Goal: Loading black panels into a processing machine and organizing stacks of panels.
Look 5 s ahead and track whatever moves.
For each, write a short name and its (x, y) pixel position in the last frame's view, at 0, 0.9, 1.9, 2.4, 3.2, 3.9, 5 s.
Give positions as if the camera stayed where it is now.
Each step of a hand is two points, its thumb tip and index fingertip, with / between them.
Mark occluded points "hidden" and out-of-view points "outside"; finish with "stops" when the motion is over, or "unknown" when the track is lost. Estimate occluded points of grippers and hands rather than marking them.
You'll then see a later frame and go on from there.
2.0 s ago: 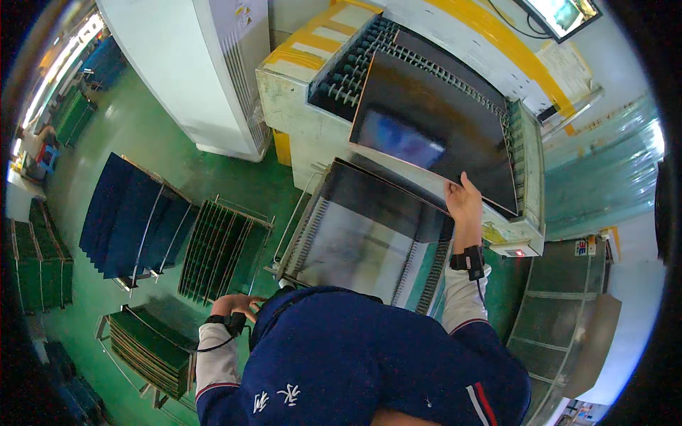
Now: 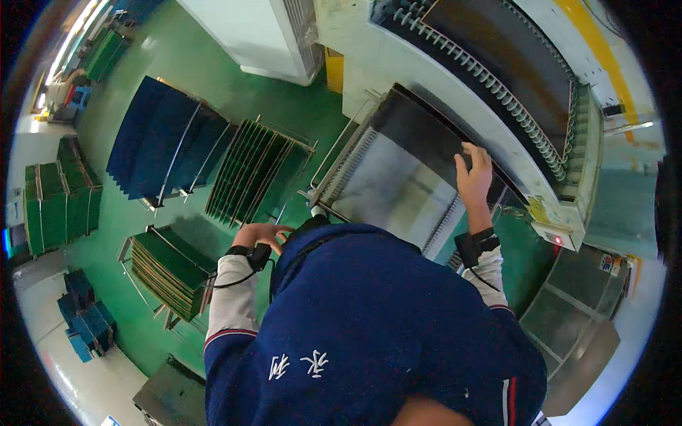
right hand: (459, 158)/(466, 146) (457, 145)/(461, 137) stops

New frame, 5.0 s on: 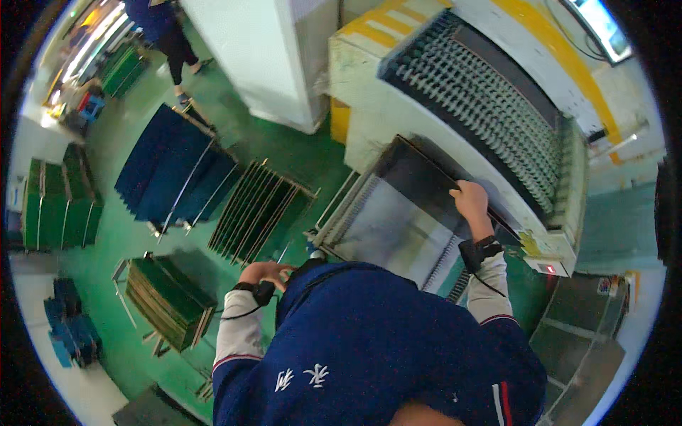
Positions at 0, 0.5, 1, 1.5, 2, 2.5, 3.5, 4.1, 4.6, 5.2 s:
black panel with copper edge: (433, 186) (523, 141) (532, 120) (536, 113) (534, 104) (532, 80) stops
right hand: (453, 191)/(460, 186) (553, 187)/(553, 182) (533, 193)/(528, 193) (514, 174)/(502, 175) (517, 169)/(513, 165) (506, 161)/(514, 153) (457, 191)/(461, 191) stops

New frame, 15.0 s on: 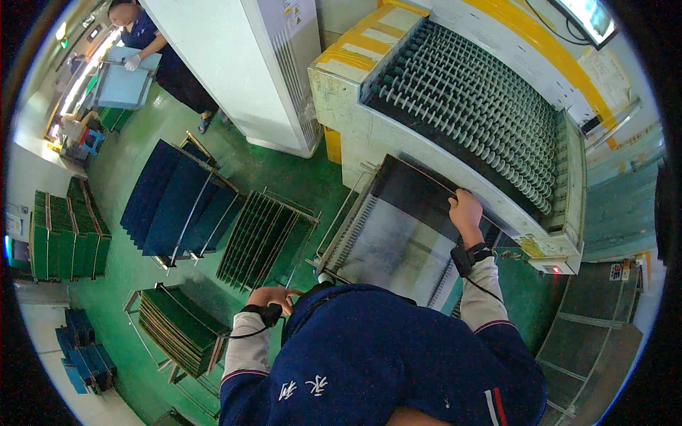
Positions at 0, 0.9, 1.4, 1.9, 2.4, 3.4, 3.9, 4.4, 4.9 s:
black panel with copper edge: (427, 197) (428, 198) (428, 197) (427, 199) (434, 197) (498, 108) (498, 91) (494, 85) (498, 81)
left hand: (292, 318)/(301, 296) (291, 318)/(302, 296) (290, 317)/(301, 296) (291, 318)/(301, 296) (293, 319)/(301, 294) (291, 320)/(300, 300) (291, 329)/(299, 307) (295, 332)/(300, 309) (299, 334)/(303, 311)
right hand: (452, 200)/(458, 199) (452, 201)/(458, 200) (452, 200)/(458, 200) (451, 200)/(458, 199) (465, 197)/(475, 196) (531, 157)/(529, 159) (512, 122)/(508, 121) (497, 120)/(507, 114) (496, 117)/(502, 108)

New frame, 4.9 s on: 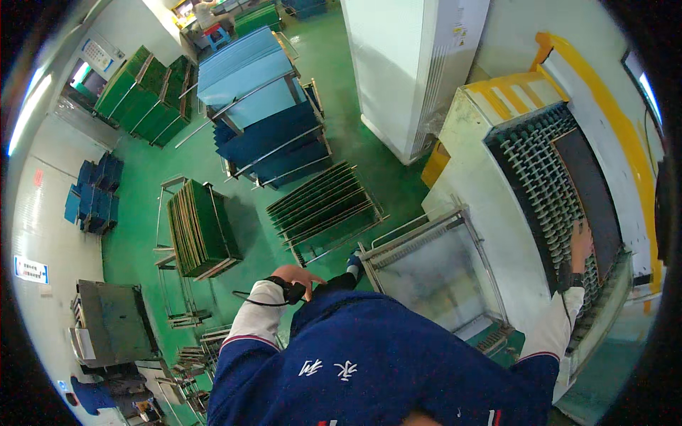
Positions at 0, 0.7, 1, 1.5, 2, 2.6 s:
left hand: (307, 300)/(323, 284) (306, 306)/(327, 287) (308, 291)/(325, 275) (306, 265)/(325, 260) (294, 258)/(314, 252) (286, 261)/(307, 255)
right hand: (576, 223)/(584, 219) (463, 272)/(461, 272) (421, 331)/(425, 334) (410, 311)/(400, 322) (410, 312)/(396, 321) (393, 296)/(386, 307)

